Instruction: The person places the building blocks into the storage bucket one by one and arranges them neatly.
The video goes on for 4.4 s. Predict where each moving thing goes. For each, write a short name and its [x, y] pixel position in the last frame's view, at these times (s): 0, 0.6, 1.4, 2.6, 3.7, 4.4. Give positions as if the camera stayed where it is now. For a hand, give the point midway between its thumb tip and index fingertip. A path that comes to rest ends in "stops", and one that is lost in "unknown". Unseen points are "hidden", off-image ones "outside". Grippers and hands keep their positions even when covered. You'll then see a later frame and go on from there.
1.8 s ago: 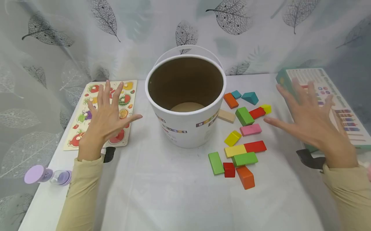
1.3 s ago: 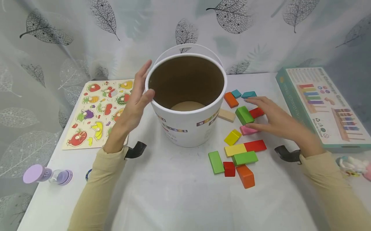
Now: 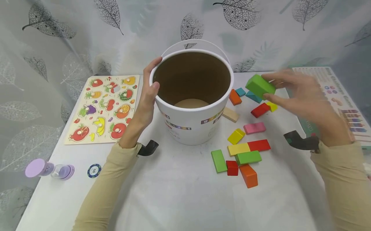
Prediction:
green block: [260, 87] [212, 63] hidden hidden hidden hidden
plain wooden block: [231, 115] [231, 115] [231, 115] [249, 86] [177, 101] hidden
right hand: [264, 88] [222, 65] [245, 86] [251, 88] [238, 82] [238, 137]

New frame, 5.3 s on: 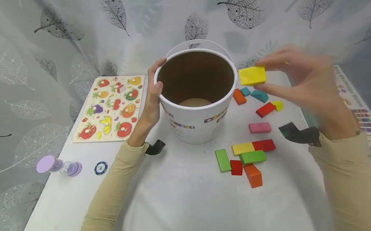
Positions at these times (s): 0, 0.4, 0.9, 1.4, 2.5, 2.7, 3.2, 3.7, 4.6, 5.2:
short yellow block: [253, 76] [212, 65] [187, 105] stops
red rectangular block: [265, 110] [265, 110] [265, 110] [265, 110] [262, 113] [266, 103] [232, 68] [213, 76] hidden hidden
pink block: [260, 128] [260, 128] [260, 128] [260, 128] [260, 128] [260, 128] [260, 128] [260, 128] [259, 128] [264, 112]
right hand: [260, 77] [223, 64] [234, 66] [266, 94] [262, 115] [266, 103] [236, 70] [217, 76] [259, 127] [262, 113]

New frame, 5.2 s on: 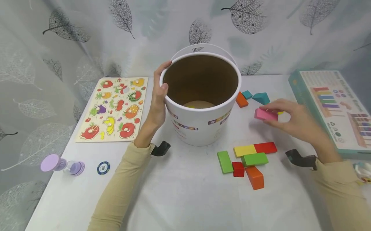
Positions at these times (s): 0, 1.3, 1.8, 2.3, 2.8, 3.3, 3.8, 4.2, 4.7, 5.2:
red rectangular block: [265, 148] [265, 148] [265, 148] [265, 147] [267, 143] [254, 73] [219, 64] [208, 106] stops
right hand: [264, 115] [230, 67] [263, 113] [263, 149] [265, 146] [255, 77] [221, 64] [221, 73] [249, 120] [251, 148]

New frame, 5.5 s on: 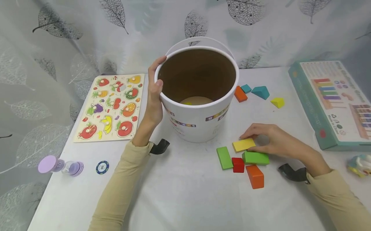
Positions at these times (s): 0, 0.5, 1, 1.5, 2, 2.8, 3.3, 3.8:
long yellow block: [244, 144] [245, 141] [257, 83] [210, 69] hidden hidden hidden hidden
flat green block: [225, 158] [225, 158] [225, 158] [225, 158] [225, 158] [225, 158] [224, 158] [230, 138]
right hand: [246, 146] [244, 144] [260, 88] [215, 71] [221, 90] [230, 162] [225, 163] [232, 144]

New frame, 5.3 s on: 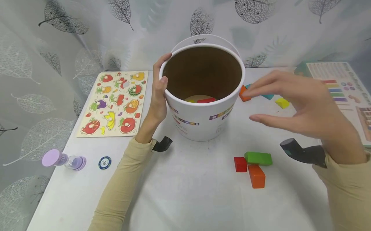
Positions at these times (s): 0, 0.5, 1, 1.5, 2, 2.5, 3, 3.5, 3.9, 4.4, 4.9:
long green block: [259, 158] [257, 159] [258, 158] [268, 124] [223, 65] [217, 69] [213, 101] stops
small red cube: [241, 165] [241, 165] [241, 165] [241, 165] [241, 165] [241, 165] [241, 165] [241, 165] [241, 165] [238, 165] [242, 133]
right hand: [250, 110] [261, 162] [258, 162] [268, 126] [227, 69] [222, 72] [222, 81] [238, 150] [244, 162] [240, 166] [249, 136]

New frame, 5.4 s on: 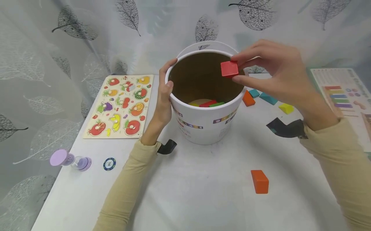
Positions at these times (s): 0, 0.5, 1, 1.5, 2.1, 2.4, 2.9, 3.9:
small red cube: [230, 69] [218, 92] hidden hidden hidden hidden hidden hidden
orange rectangular block: [260, 182] [260, 182] [260, 182] [261, 182] [253, 183] [244, 174] [223, 91] hidden
right hand: [238, 73] [237, 69] [252, 132] [261, 181] [254, 185] [247, 173] [233, 94] [271, 58]

